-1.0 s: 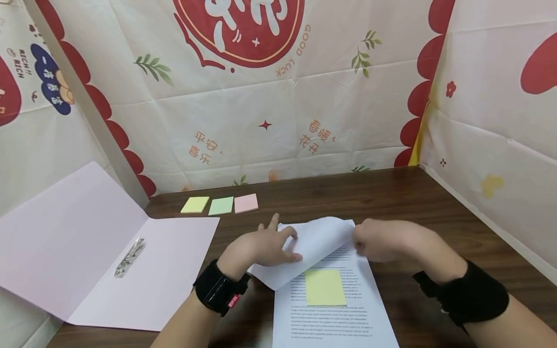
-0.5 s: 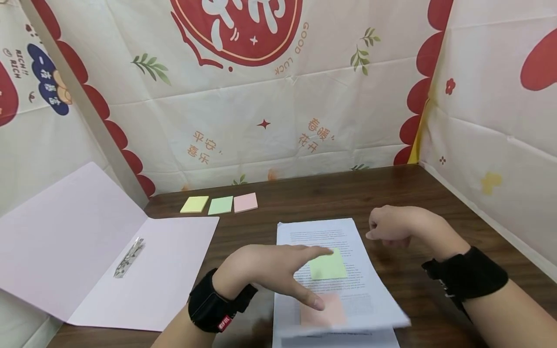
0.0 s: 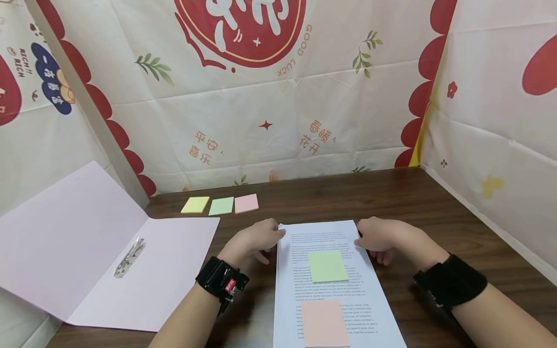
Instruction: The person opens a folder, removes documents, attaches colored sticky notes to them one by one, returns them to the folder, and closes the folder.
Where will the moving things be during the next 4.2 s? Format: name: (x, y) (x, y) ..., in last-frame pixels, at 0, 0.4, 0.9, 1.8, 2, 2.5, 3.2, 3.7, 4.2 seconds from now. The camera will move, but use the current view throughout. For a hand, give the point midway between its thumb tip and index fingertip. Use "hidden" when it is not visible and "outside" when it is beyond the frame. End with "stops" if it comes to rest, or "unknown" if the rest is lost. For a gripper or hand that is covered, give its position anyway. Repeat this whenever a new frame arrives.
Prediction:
stapled printed pages with sticky notes: (331, 287) (329, 288) (308, 260) (307, 208) (308, 208) (313, 202) (321, 199) (330, 189) (340, 218)
pale pink folder with metal clip: (111, 259) (111, 259) (111, 259) (111, 259) (111, 259) (110, 258) (135, 278) (181, 291) (266, 288)
left hand: (292, 232) (292, 234) (293, 204) (267, 167) (259, 163) (205, 219) (190, 264) (237, 266) (291, 257)
right hand: (367, 247) (363, 248) (359, 233) (351, 209) (353, 207) (355, 202) (361, 200) (371, 193) (380, 213)

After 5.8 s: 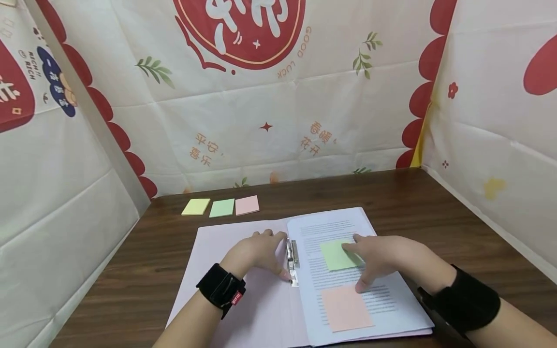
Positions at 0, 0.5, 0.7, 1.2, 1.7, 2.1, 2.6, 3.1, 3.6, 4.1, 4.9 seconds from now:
left hand: (296, 256) (297, 257) (297, 257) (298, 256) (295, 251) (297, 261) (299, 265) (299, 264) (297, 267) (301, 271) (238, 254)

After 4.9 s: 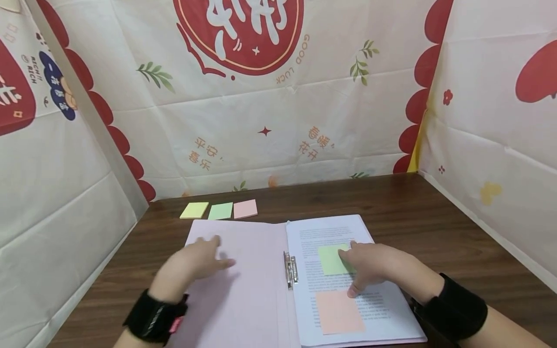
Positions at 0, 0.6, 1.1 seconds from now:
left hand: (236, 257) (192, 251) unknown

